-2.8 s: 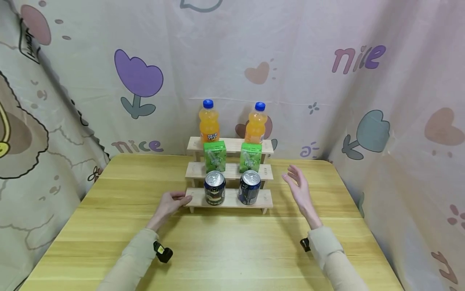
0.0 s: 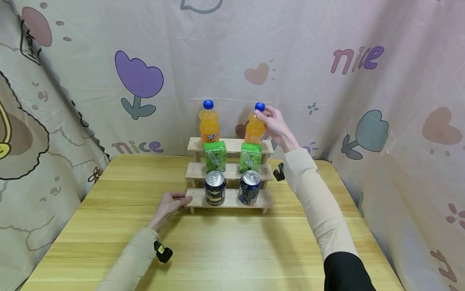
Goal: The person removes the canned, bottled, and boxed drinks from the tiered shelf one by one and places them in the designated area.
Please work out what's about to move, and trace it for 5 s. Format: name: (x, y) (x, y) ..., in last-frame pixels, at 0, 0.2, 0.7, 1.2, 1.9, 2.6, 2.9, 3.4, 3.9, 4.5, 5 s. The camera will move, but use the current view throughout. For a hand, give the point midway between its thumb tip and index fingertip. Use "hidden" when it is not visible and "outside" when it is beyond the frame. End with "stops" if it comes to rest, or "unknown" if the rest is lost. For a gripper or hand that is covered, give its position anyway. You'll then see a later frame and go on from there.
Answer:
orange soda bottle with blue cap: (256, 126) (255, 126) (257, 126) (269, 125) (303, 138) (308, 158) (309, 164) (309, 169) stops
right hand: (252, 108) (252, 109) (254, 108) (268, 105) (305, 121) (310, 144) (311, 150) (311, 156) (313, 155) (308, 132) (286, 122)

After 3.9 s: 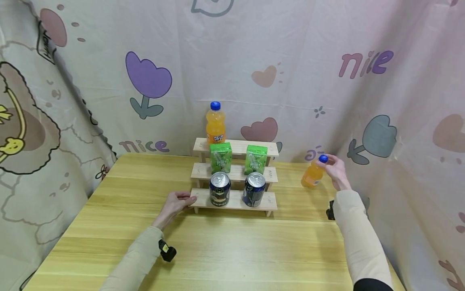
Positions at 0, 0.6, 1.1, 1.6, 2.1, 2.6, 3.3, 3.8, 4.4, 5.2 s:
orange soda bottle with blue cap: (216, 124) (216, 124) (216, 124) (216, 124) (216, 124) (216, 124) (216, 125) (216, 125) (217, 125) (247, 111)
right hand: (319, 158) (314, 135) (293, 124) (267, 120) (240, 116) (222, 112) (210, 108) (206, 106) (208, 106) (242, 85)

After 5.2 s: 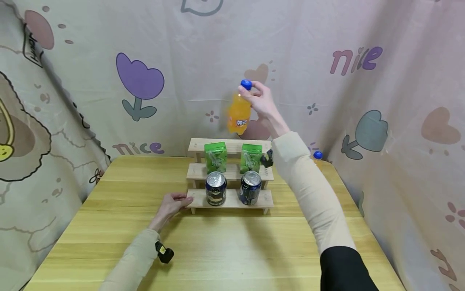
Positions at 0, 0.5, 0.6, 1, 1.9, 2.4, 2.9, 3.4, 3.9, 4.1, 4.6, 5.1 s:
orange soda bottle with blue cap: (240, 110) (279, 111) (283, 114) (294, 134) (289, 163) (286, 169) stops
right hand: (235, 85) (278, 85) (283, 89) (294, 114) (288, 149) (287, 154) (288, 154) (280, 144) (255, 149) (250, 150) stops

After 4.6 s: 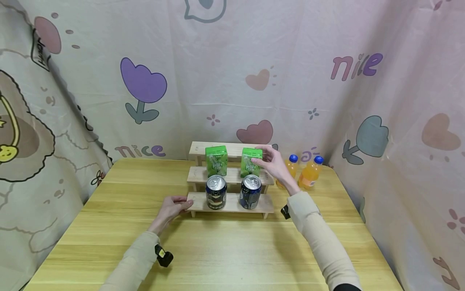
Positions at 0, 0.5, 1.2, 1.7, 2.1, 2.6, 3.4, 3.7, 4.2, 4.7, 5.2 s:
green drink carton: (251, 162) (252, 162) (267, 165) (292, 168) (309, 178) (314, 187) (315, 190) (316, 190) (320, 191) stops
right hand: (249, 154) (251, 154) (269, 154) (295, 160) (312, 170) (316, 178) (317, 182) (320, 182) (326, 176) (308, 159) (271, 155)

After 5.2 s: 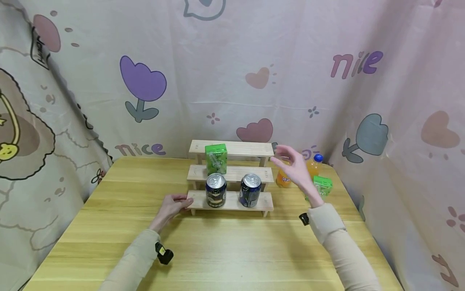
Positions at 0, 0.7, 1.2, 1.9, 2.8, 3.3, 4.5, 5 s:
green drink carton: (216, 158) (216, 158) (216, 158) (216, 159) (226, 151) (256, 151) (292, 174) (292, 183)
right hand: (271, 153) (232, 152) (220, 149) (214, 152) (227, 144) (258, 144) (295, 169) (293, 177)

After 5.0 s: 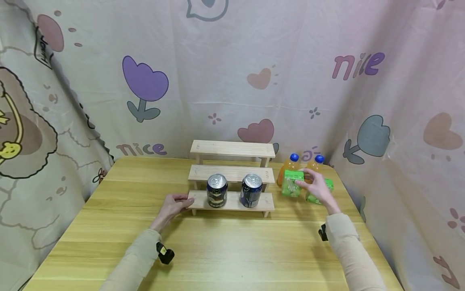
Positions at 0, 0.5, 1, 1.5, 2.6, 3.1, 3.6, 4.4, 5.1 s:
dark blue drink can: (251, 191) (251, 191) (251, 191) (251, 191) (251, 191) (251, 191) (251, 190) (255, 191) (290, 192)
right hand: (294, 178) (293, 179) (293, 179) (295, 176) (252, 184) (247, 185) (246, 186) (252, 186) (290, 188)

